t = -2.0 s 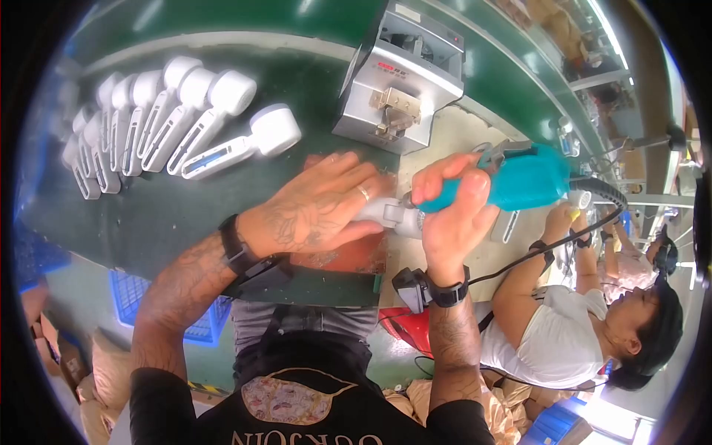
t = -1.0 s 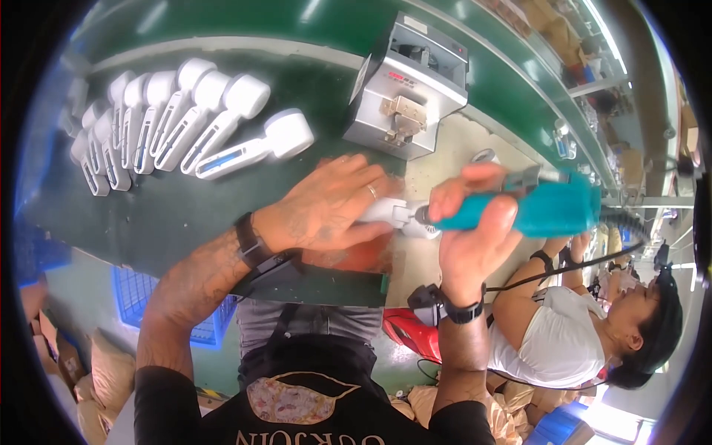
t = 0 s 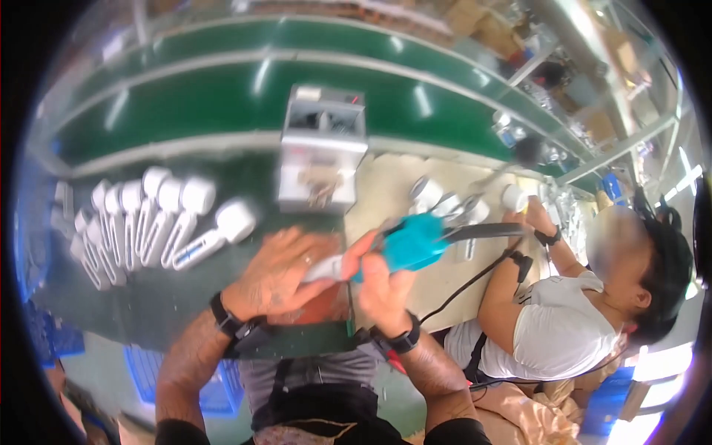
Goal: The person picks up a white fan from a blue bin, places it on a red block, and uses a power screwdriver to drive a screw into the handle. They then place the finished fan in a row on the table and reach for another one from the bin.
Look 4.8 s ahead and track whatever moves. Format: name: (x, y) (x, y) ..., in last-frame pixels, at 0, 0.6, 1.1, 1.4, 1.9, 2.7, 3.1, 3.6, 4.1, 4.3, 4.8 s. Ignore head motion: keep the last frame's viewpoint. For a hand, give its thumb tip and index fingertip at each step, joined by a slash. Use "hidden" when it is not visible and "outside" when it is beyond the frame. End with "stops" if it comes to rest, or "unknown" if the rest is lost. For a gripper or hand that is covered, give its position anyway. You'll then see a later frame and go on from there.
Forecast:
teal power screwdriver: (406, 246) (460, 344) (443, 314) (427, 322) (460, 341) (459, 344) (455, 290) (384, 127) (388, 164) (412, 202) (400, 206)
white handheld fan: (326, 269) (310, 290) (73, 290) (72, 295) (70, 269) (78, 278) stops
white handheld fan: (422, 200) (422, 200) (422, 200) (422, 200) (422, 200) (417, 206) (346, 262) (325, 260) stops
left hand: (325, 284)/(335, 248) (297, 311)/(293, 288) (84, 304)/(73, 301) (76, 301)/(71, 307) (71, 262)/(60, 263) (419, 221)/(402, 211) (334, 265)/(335, 248) (324, 274)/(328, 248) stops
right hand: (368, 259)/(358, 244) (444, 369)/(414, 324) (422, 314)/(403, 318) (421, 321)/(388, 315) (432, 350)/(419, 323) (438, 366)/(416, 322) (440, 308)/(409, 270) (354, 122)/(340, 126) (356, 162)/(340, 167) (374, 202)/(365, 189) (364, 214)/(356, 206)

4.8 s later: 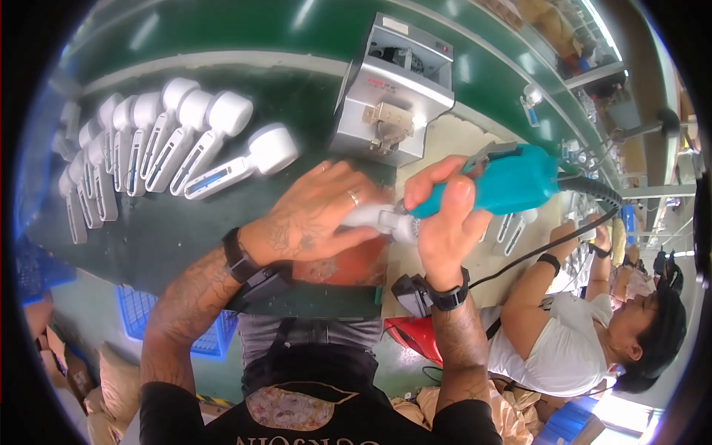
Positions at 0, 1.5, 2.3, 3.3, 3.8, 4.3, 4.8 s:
teal power screwdriver: (493, 185) (504, 226) (476, 222) (447, 319) (469, 316) (461, 317) (470, 323)
white handheld fan: (378, 218) (376, 218) (379, 227) (137, 257) (56, 246) (61, 205) (64, 209)
left hand: (368, 234)/(377, 204) (362, 225)/(381, 201) (372, 232)/(384, 203) (155, 271)/(138, 256) (62, 254)/(59, 253) (65, 213)/(60, 207) (463, 211)/(460, 181)
right hand: (459, 183)/(435, 168) (475, 233)/(448, 186) (459, 223)/(438, 199) (471, 339)/(437, 273) (446, 346)/(419, 279) (434, 352)/(405, 286) (450, 357)/(422, 292)

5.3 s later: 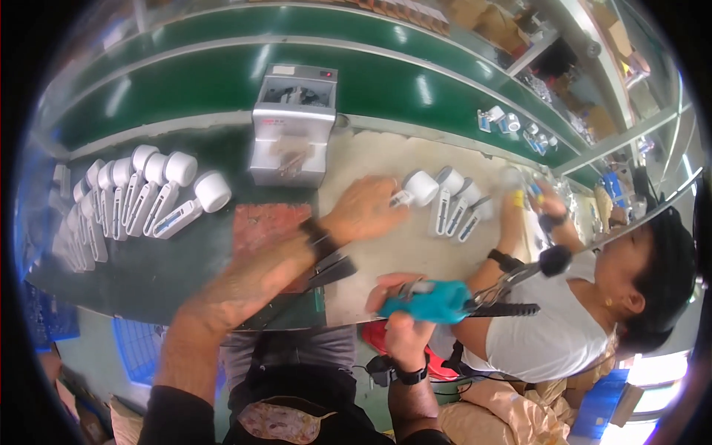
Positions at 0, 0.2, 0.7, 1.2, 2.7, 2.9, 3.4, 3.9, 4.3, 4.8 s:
teal power screwdriver: (426, 301) (431, 257) (391, 247) (356, 204) (324, 98) (348, 136) (362, 167) (344, 173) (348, 108) (345, 138)
white handheld fan: (405, 196) (366, 228) (317, 242) (309, 245) (300, 236) (308, 236) (308, 234) (293, 233) (309, 234) (306, 235)
left hand: (401, 210)/(394, 198) (353, 243)/(355, 224) (303, 259)/(305, 232) (306, 255)/(299, 233) (302, 248)/(303, 218) (300, 249)/(303, 219) (301, 247)/(303, 217) (295, 246)/(294, 216) (303, 248)/(304, 218) (298, 244)/(300, 218)
right hand: (395, 317)/(383, 277) (403, 266)/(396, 240) (382, 270)/(352, 204) (340, 217)/(326, 180) (294, 102)/(289, 113) (311, 131)/(306, 140) (325, 170)/(327, 162) (296, 185)/(301, 184) (312, 107)/(308, 110) (315, 136)/(311, 141)

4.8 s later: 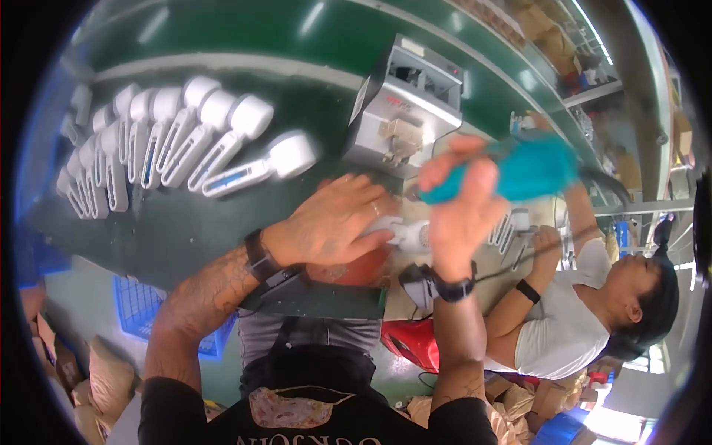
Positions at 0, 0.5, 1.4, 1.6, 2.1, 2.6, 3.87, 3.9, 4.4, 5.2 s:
teal power screwdriver: (506, 172) (506, 241) (517, 334) (497, 334) (492, 329) (478, 329) (475, 308) (477, 308) (484, 338) (484, 321)
white handheld fan: (83, 185) (83, 185) (83, 185) (83, 185) (68, 190) (70, 249) hidden hidden hidden hidden
white handheld fan: (71, 191) (71, 191) (71, 191) (71, 191) (62, 209) (69, 266) hidden hidden hidden hidden
white handheld fan: (394, 231) (393, 231) (376, 276) (129, 201) (73, 198) (67, 246) hidden hidden hidden hidden
bunch of white handheld fans: (107, 177) (107, 177) (107, 177) (107, 177) (87, 183) (79, 242) hidden hidden hidden hidden
bunch of white handheld fans: (129, 133) (129, 133) (129, 133) (129, 133) (129, 133) (129, 133) (97, 266) (97, 275) hidden hidden
bunch of white handheld fans: (207, 135) (207, 135) (207, 135) (207, 135) (207, 135) (207, 135) (207, 135) (207, 135) (219, 132) (131, 268)
left hand: (386, 239)/(396, 214) (383, 239)/(397, 216) (344, 283)/(350, 259) (135, 243)/(119, 227) (97, 188)/(75, 179) (103, 259)/(82, 246) (109, 293)/(80, 282) (107, 302)/(80, 294) (241, 191)/(213, 136) (161, 298)/(130, 289)
right hand: (487, 161)/(456, 151) (491, 244)/(459, 207) (534, 340)/(506, 299) (523, 354)/(490, 303) (505, 353)/(462, 303) (503, 355)/(466, 301) (497, 332)/(452, 281) (498, 331)/(452, 281) (500, 360)/(456, 310) (498, 337)/(458, 297)

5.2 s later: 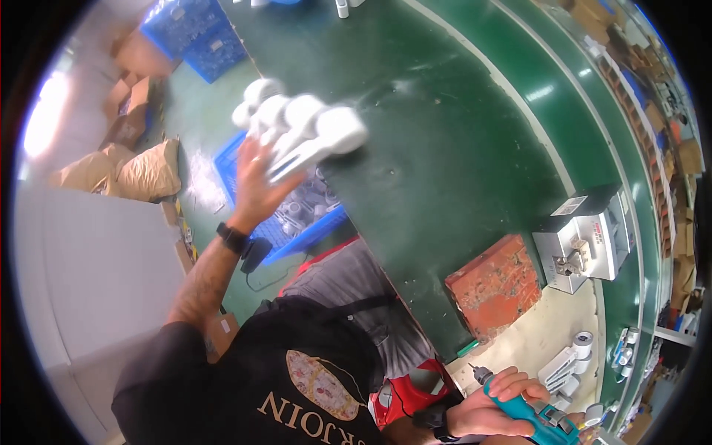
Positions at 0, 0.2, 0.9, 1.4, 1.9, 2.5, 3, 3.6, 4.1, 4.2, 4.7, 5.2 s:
teal power screwdriver: (532, 416) (534, 412) outside (509, 443) (556, 394) (643, 294) (623, 323) (602, 347) (609, 335) (625, 325) (628, 288) (594, 369)
white handheld fan: (566, 356) (566, 356) (566, 356) (570, 353) (529, 323) (519, 313) (524, 311) stops
bunch of white handheld fans: (298, 131) (261, 138) hidden hidden hidden hidden hidden hidden hidden hidden hidden hidden
left hand: (301, 176)/(285, 143) (272, 172)/(256, 150) (565, 368)/(563, 346) (559, 358)/(565, 342) (512, 318)/(530, 316) (505, 322)/(530, 303) (508, 317)/(536, 296) (509, 319)/(527, 297) (513, 317)/(528, 293) (512, 316)/(526, 293) (510, 312)/(528, 294) (508, 311)/(538, 297)
right hand: (531, 434)/(530, 387) (534, 430)/(534, 380) outside/(513, 425) (499, 423)/(513, 407) (551, 388)/(549, 355) (645, 281)/(630, 260) (625, 309)/(608, 285) (598, 333)/(583, 310) (606, 318)/(590, 301) (624, 304)/(609, 284) (627, 273)/(611, 262) (594, 362)/(583, 326)

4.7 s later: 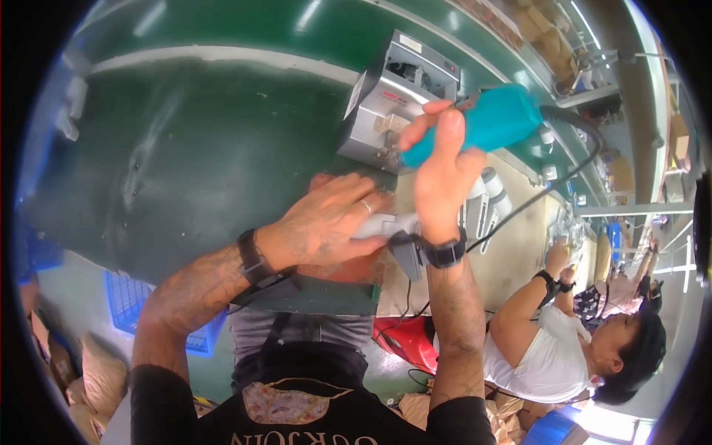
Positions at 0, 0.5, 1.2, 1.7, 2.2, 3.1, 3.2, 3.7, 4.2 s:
teal power screwdriver: (478, 126) (505, 235) (492, 232) (510, 344) (492, 348) (535, 246) (534, 191) (473, 116) (502, 204)
white handheld fan: (384, 226) (388, 227) (386, 230) (201, 134) (176, 104) stops
white handheld fan: (443, 179) (443, 179) (443, 179) (443, 179) (442, 173) (401, 221) (395, 228) (376, 222) (389, 227)
left hand: (378, 238)/(378, 210) (374, 240)/(392, 203) (367, 237)/(391, 212) (201, 160)/(197, 132) (441, 204)/(429, 190) (380, 223)/(385, 206) (379, 230)/(386, 209) (376, 237)/(389, 209) (374, 236)/(387, 210)
right hand: (460, 116)/(434, 115) (493, 238)/(456, 200) (461, 235)/(440, 216) (496, 363)/(479, 315) (478, 365)/(461, 315) (533, 252)/(488, 199) (528, 181)/(486, 147) (458, 108)/(434, 109) (482, 201)/(456, 172)

